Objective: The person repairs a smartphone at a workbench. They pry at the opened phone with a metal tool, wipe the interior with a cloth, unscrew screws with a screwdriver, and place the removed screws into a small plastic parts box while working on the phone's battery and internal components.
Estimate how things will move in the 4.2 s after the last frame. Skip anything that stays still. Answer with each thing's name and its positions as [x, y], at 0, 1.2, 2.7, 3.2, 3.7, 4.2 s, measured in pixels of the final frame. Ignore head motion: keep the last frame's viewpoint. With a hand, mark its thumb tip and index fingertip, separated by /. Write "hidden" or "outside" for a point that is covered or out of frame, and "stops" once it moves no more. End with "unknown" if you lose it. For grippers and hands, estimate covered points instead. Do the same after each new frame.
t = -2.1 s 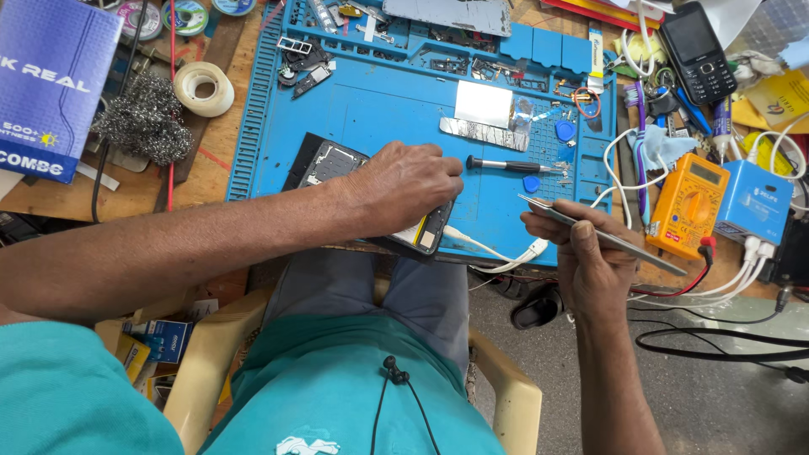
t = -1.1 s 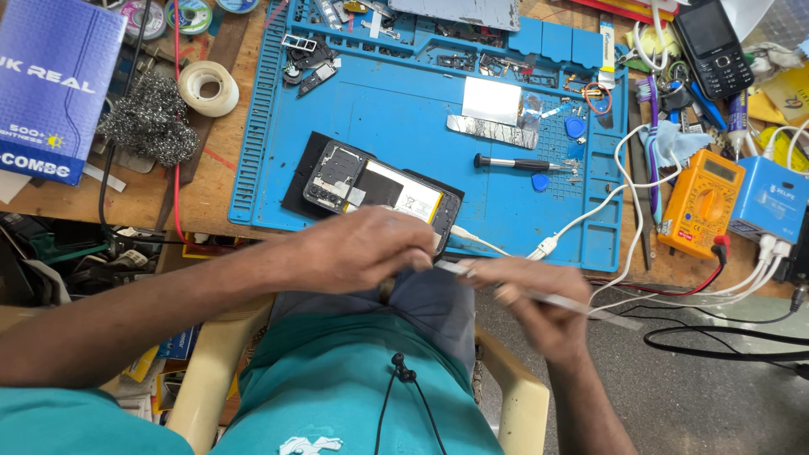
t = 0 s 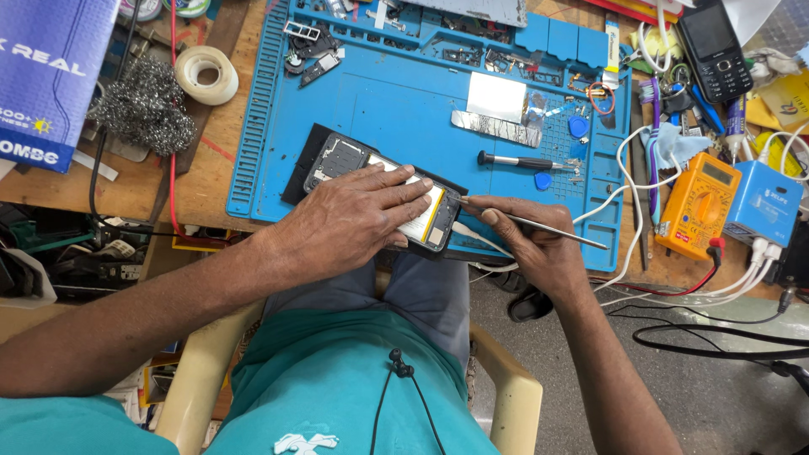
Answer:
opened smartphone: [383, 192] [347, 175] [389, 189] [427, 135] [431, 142] [419, 130]
flat metal pry tool: [536, 225] [524, 227] [474, 231] [516, 192] [515, 192] [525, 190]
left hand: [400, 246]/[425, 196] [401, 183]/[404, 166] [374, 191]/[385, 152] [380, 109]/[398, 78] [403, 125]/[427, 102] [374, 85]/[386, 69]
right hand: [484, 215]/[473, 198] [491, 216]/[478, 195] [443, 232]/[445, 200] [477, 155]/[480, 128] [477, 155]/[479, 126] [485, 153]/[488, 128]

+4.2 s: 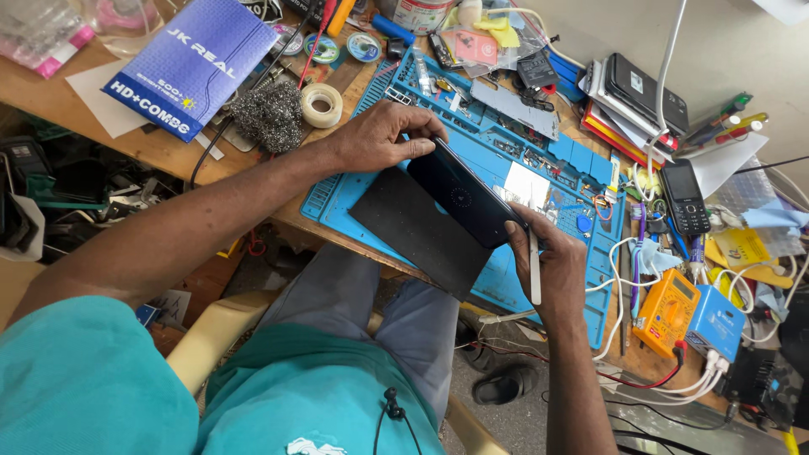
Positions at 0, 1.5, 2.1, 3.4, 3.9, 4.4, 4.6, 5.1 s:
opened smartphone: [463, 192] [450, 233] [442, 234] [425, 232] [424, 232] [423, 233] [417, 236] [411, 232]
flat metal pry tool: [535, 263] [492, 422] [590, 386] [535, 300] [536, 295] [553, 279] [571, 292] [576, 318]
left hand: [434, 149]/[445, 140] [364, 329]/[361, 328] [393, 262]/[396, 235] [422, 305]/[448, 257] [422, 305]/[450, 257] [450, 238]/[465, 236] [454, 239]/[463, 238] [457, 243]/[455, 238]
right hand: [508, 225]/[513, 206] [494, 432]/[447, 381] [560, 350]/[568, 325] [492, 274]/[490, 256] [490, 271]/[486, 254] [512, 259]/[503, 247] [532, 269]/[525, 254] [541, 290]/[537, 274]

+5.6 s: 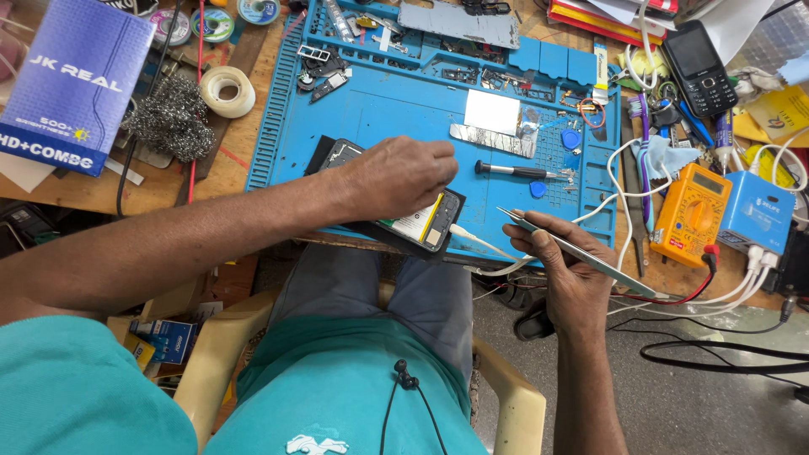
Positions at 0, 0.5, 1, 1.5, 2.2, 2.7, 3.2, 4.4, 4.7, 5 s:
flat metal pry tool: [582, 254] [528, 308] [522, 222] [508, 216] [517, 215] [518, 212] [527, 235] [508, 152] [503, 131] [503, 131]
left hand: [440, 187]/[434, 180] [393, 277]/[409, 244] [412, 257]/[426, 205] [399, 240]/[426, 205] [405, 242]/[430, 205] [405, 240]/[429, 206] [406, 238]/[431, 201] [389, 242]/[415, 207] [390, 245]/[409, 211] [388, 244]/[400, 212]
right hand: [536, 230]/[529, 213] [474, 302]/[467, 275] [473, 209]/[465, 193] [465, 206]/[457, 188] [468, 202]/[453, 186] [471, 203]/[461, 189] [473, 214]/[460, 195] [504, 204]/[510, 186] [641, 151]/[646, 147] [653, 168]/[653, 156]

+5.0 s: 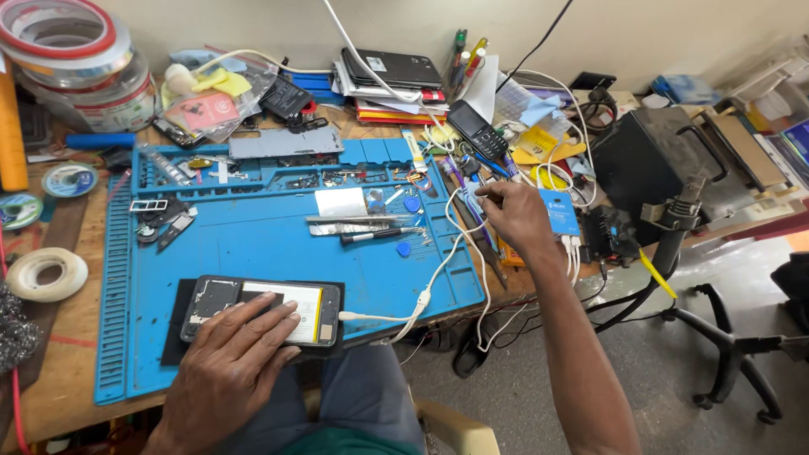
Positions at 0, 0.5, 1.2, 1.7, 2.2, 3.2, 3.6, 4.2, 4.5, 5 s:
opened smartphone: [262, 312] [262, 311] [267, 311] [279, 312] [280, 316] [288, 314] stops
light blue cleaning cloth: [490, 192] [494, 169] [489, 178] [323, 295] [291, 292] [258, 295] [256, 294] [219, 293] [216, 291] [257, 292]
left hand: [291, 354]/[292, 316] [293, 352]/[294, 314] [298, 348]/[296, 312] [310, 349]/[316, 320] [303, 353]/[317, 325] [307, 349]/[320, 320] [310, 346]/[321, 320] stops
right hand: [483, 201]/[480, 192] [503, 163]/[506, 159] [500, 172]/[496, 164] [328, 281]/[331, 276] [305, 282]/[305, 278] [281, 276]/[290, 273] [292, 283]/[296, 275] [264, 276]/[265, 269] [262, 278]/[262, 271] [277, 279]/[284, 270]

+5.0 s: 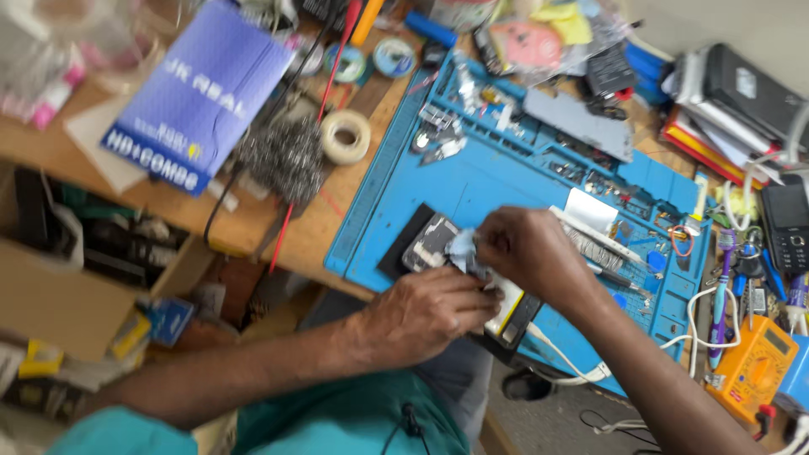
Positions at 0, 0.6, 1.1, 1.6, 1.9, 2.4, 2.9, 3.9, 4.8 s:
light blue cleaning cloth: [465, 250] [494, 263] [455, 234] [468, 244] [459, 234] [461, 232] [447, 238] [414, 252] [516, 216]
left hand: [469, 322]/[493, 308] [468, 322]/[496, 308] [469, 322]/[492, 305] [470, 322]/[493, 305] [472, 319]/[496, 302] [471, 314]/[496, 299] [473, 313]/[494, 300] [472, 314]/[499, 299] [443, 274]/[473, 250]
right hand: [466, 235]/[476, 232] [502, 262]/[501, 256] [466, 230]/[473, 226] [469, 224]/[474, 227] [463, 215]/[467, 213] [464, 218]/[464, 214] [452, 238]/[433, 217] [436, 245]/[415, 238] [531, 202]/[526, 184]

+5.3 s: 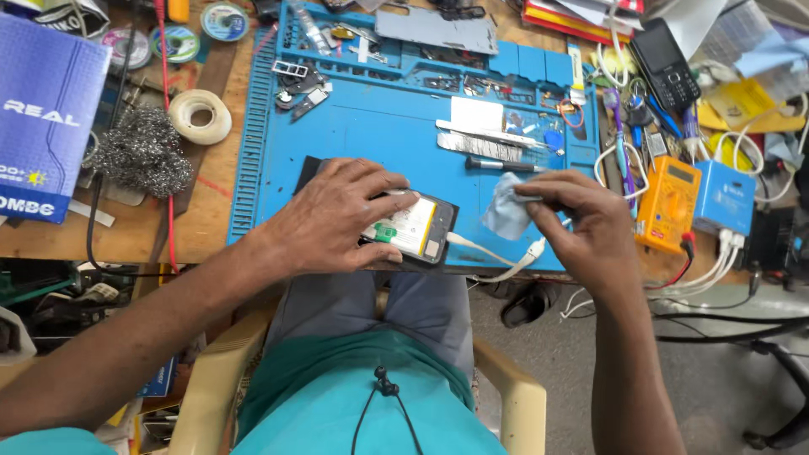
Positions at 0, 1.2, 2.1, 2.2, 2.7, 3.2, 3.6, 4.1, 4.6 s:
flat metal pry tool: [490, 134] [490, 134] [490, 134] [490, 134] [490, 134] [479, 130] [627, 248] [495, 312] [476, 311]
light blue cleaning cloth: [508, 207] [439, 252] [441, 204] [444, 179] [569, 166] stops
left hand: [398, 258]/[416, 193] [400, 260]/[420, 205] [411, 256]/[426, 204] [410, 259]/[425, 204] [394, 254]/[409, 199] [383, 246]/[404, 195] [406, 281]/[421, 235] [402, 246]/[424, 205] [402, 249]/[423, 208]
right hand: [532, 215]/[523, 195] [446, 242]/[453, 245] [453, 189]/[462, 194] [466, 162]/[474, 163] [621, 192]/[615, 151] [521, 141]/[505, 127] [529, 248]/[547, 230] [459, 272]/[464, 254] [450, 268]/[453, 254]

